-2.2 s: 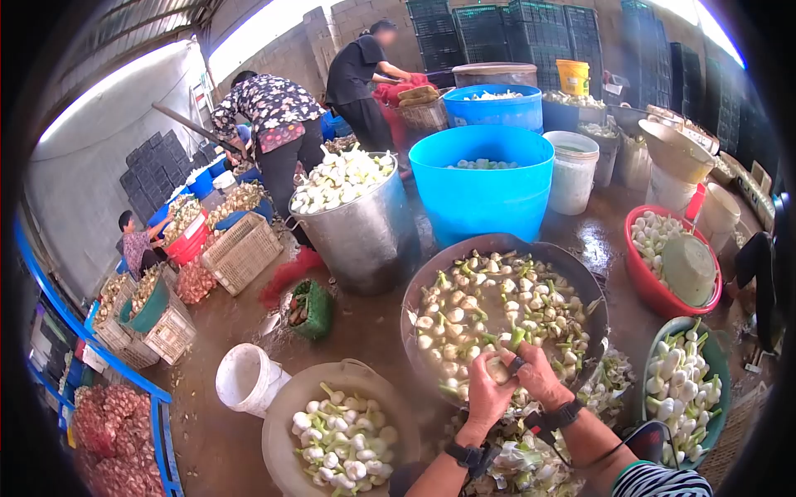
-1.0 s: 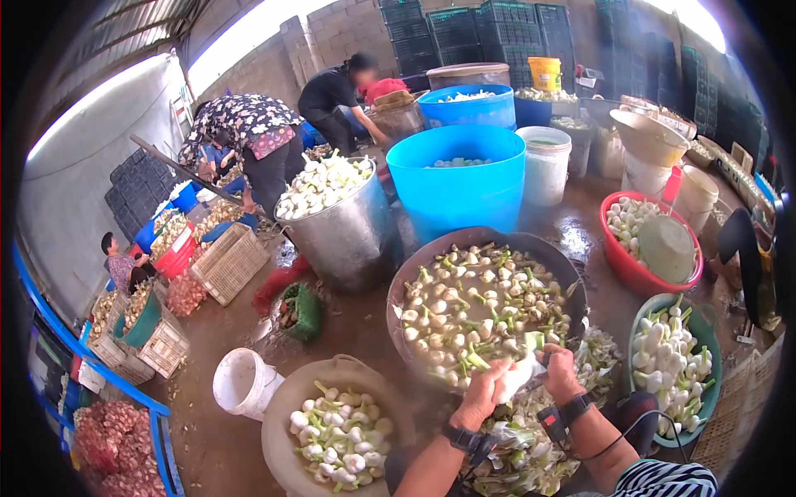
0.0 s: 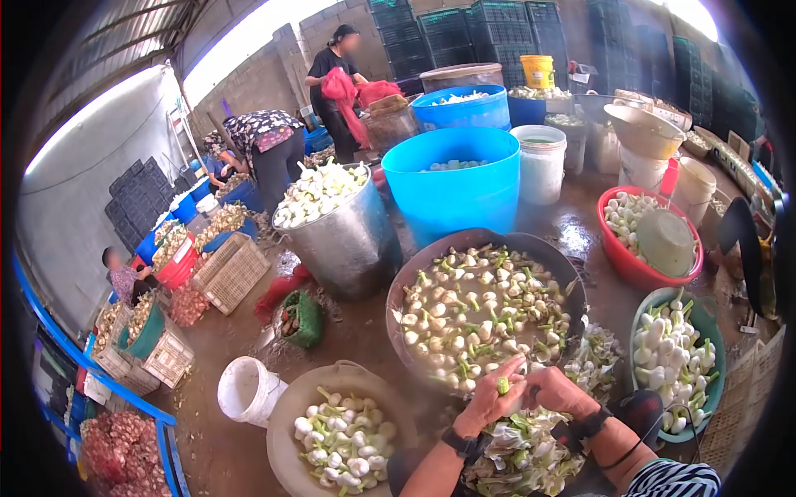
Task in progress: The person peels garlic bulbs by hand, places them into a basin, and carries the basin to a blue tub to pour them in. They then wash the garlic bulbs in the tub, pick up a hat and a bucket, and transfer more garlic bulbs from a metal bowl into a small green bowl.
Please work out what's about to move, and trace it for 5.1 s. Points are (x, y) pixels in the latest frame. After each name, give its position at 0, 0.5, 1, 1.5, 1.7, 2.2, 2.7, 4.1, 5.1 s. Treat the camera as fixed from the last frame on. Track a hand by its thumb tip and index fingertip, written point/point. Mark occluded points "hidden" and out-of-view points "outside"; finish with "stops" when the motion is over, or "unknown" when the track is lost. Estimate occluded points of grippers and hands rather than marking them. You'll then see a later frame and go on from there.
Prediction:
garlic bulb with green stem: (511, 388) (509, 378) (463, 363) (511, 380) (503, 372) (488, 368) (530, 361) hidden hidden
garlic bulb with green stem: hidden hidden hidden hidden hidden hidden hidden (495, 337) (498, 367)
left hand: (520, 384)/(522, 358) (501, 362)/(503, 362) (449, 351)/(468, 346) (516, 367)/(508, 352) (490, 355)/(511, 370) (475, 355)/(494, 355) (506, 366)/(515, 355) (503, 359)/(481, 346) (481, 359)/(505, 359)
right hand: (533, 394)/(526, 396) (532, 376)/(526, 378) (552, 378)/(547, 387) (529, 366)/(520, 367) (529, 360)/(527, 365) (532, 397)/(525, 389) (531, 375)/(531, 346) (498, 317)/(492, 317) (519, 354)/(512, 354)

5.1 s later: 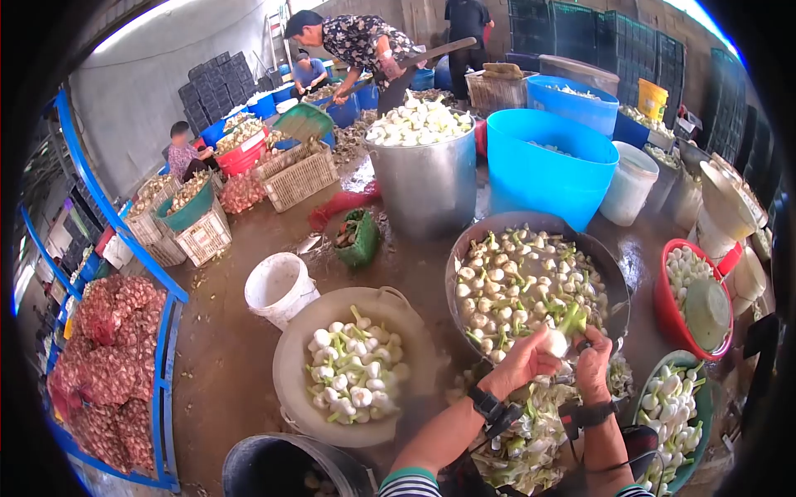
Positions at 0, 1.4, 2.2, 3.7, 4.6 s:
garlic bulb with green stem: (555, 342) (559, 351) (547, 343) (514, 339) hidden
left hand: (544, 328)/(561, 338) (551, 369)/(556, 350) (558, 348)/(537, 340) (503, 309)/(526, 308) (558, 341)/(560, 343)
right hand: (579, 336)/(572, 334) (570, 354)/(569, 360) (567, 345)/(561, 351) (549, 356)/(544, 341) (663, 374)/(664, 363)

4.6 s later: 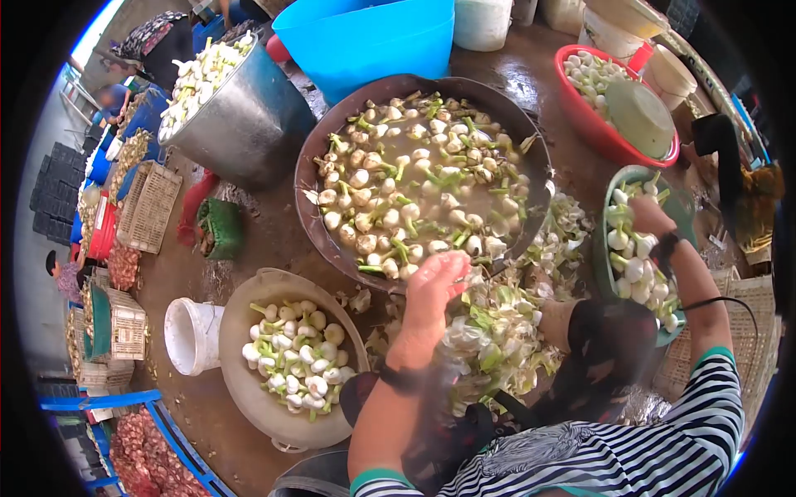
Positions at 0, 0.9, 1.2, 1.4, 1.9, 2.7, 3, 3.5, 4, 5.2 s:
garlic bulb with green stem: hidden hidden (403, 191) (414, 242) (430, 256) (431, 275) (444, 259) (411, 295) (416, 283) (393, 285)
left hand: (456, 260)/(462, 254) (448, 272)/(454, 265) (438, 256)/(402, 239) (442, 253)/(415, 232) (455, 265)/(416, 239) (389, 254)/(457, 260) (439, 253)/(429, 240) (381, 268)/(410, 263) (396, 252)/(414, 230) (360, 271)/(377, 249)
right hand: (625, 216)/(620, 201) (408, 179)/(407, 180) (417, 188)/(405, 183) (427, 211)/(419, 212) (432, 244)/(422, 226) (460, 259)/(447, 252) (459, 284)/(444, 281) (550, 258)/(540, 253) (438, 269)/(433, 264) (479, 257)/(485, 265)

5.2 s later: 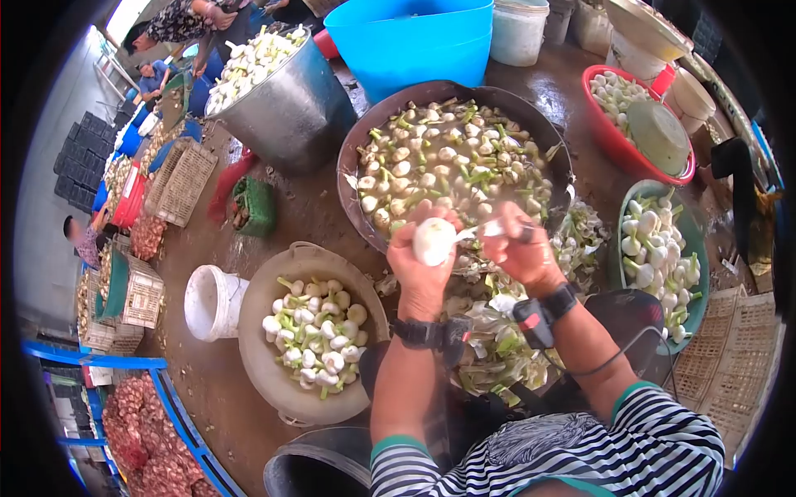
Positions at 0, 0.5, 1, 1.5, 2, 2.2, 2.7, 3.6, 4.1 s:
garlic bulb with green stem: (434, 241) (446, 235) (453, 226) (424, 238) (648, 215) hidden hidden hidden hidden
left hand: (406, 226)/(424, 208) (449, 227)/(447, 225) (454, 230)/(451, 229) (396, 215)/(412, 207) (490, 239)/(496, 238) (492, 246)/(500, 243) (477, 230)/(481, 230) (480, 233)/(483, 229) (479, 239)/(479, 235)
right hand: (508, 219)/(513, 228) (475, 237)/(463, 237) (496, 241)/(477, 240) (495, 265)/(473, 243) (649, 221)/(648, 209) (663, 221)/(665, 216) (417, 190)/(410, 185) (432, 208)/(413, 201) (432, 190)/(428, 191)

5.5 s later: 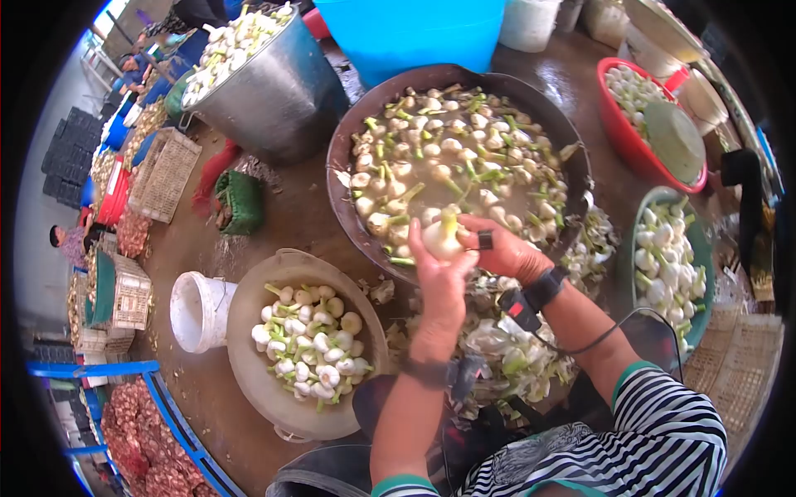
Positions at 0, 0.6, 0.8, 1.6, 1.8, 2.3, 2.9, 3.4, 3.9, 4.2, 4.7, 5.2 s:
garlic bulb with green stem: (442, 239) (505, 278) (512, 287) (495, 278) (483, 284) (494, 280) (467, 285) (497, 270) (485, 285) (488, 276) (479, 293) (704, 264)
left hand: (468, 254)/(425, 219) (524, 289)/(497, 251) (525, 305)/(510, 262) (467, 263)/(484, 252) (462, 268)/(480, 250) (507, 276)/(490, 256) (439, 261)/(476, 242) (491, 266)/(480, 240) (468, 269)/(477, 243) (481, 264)/(481, 249) (453, 268)/(494, 244) (544, 306)/(525, 277)
right hand: (460, 238)/(441, 222) (527, 283)/(524, 255) (547, 298)/(535, 274) (551, 251)/(540, 248) (527, 292)/(528, 286) (525, 299)/(523, 293) (537, 332)/(529, 327) (526, 292)/(522, 265) (523, 290)/(522, 284) (523, 307)/(520, 303) (546, 316)/(533, 282) (701, 277)/(700, 254)

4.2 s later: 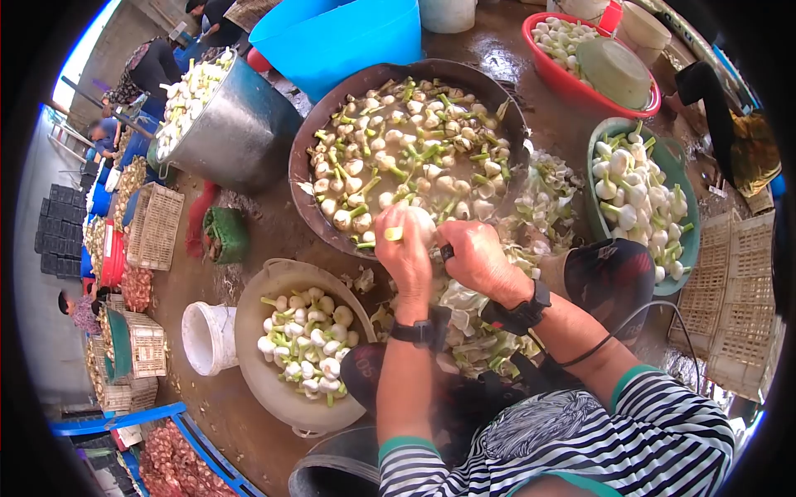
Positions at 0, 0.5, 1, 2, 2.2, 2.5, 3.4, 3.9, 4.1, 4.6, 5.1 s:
garlic bulb with green stem: (413, 226) (404, 239) (656, 168) hidden hidden hidden hidden hidden hidden hidden hidden
green basin of peeled garlic: (642, 205) (642, 205) (642, 205) (642, 205) (642, 205) (642, 205) (642, 205) (642, 205) (642, 205) (638, 199) (620, 251)
pile of garlic peels: (483, 326) (483, 326) (483, 326) (483, 326) (505, 298) (509, 276) (534, 269) (555, 272) stops
left hand: (403, 217)/(405, 206) (374, 223)/(406, 196) (488, 246)/(468, 226) (497, 249)/(486, 246) (511, 304)/(495, 269) (503, 312)/(491, 280) (513, 292)/(504, 264) (592, 156)/(583, 155) (603, 124)/(592, 124) (606, 135)/(598, 130) (619, 203)/(616, 202)
right hand: (454, 246)/(450, 243) (476, 249)/(459, 222) (657, 181)/(650, 160) (644, 304)/(639, 304) (631, 217)/(612, 210) (543, 161)/(552, 152) (548, 288)/(547, 290) (691, 269)/(689, 271) (687, 278)/(684, 284) (627, 277)/(625, 280) (678, 323)/(674, 323)

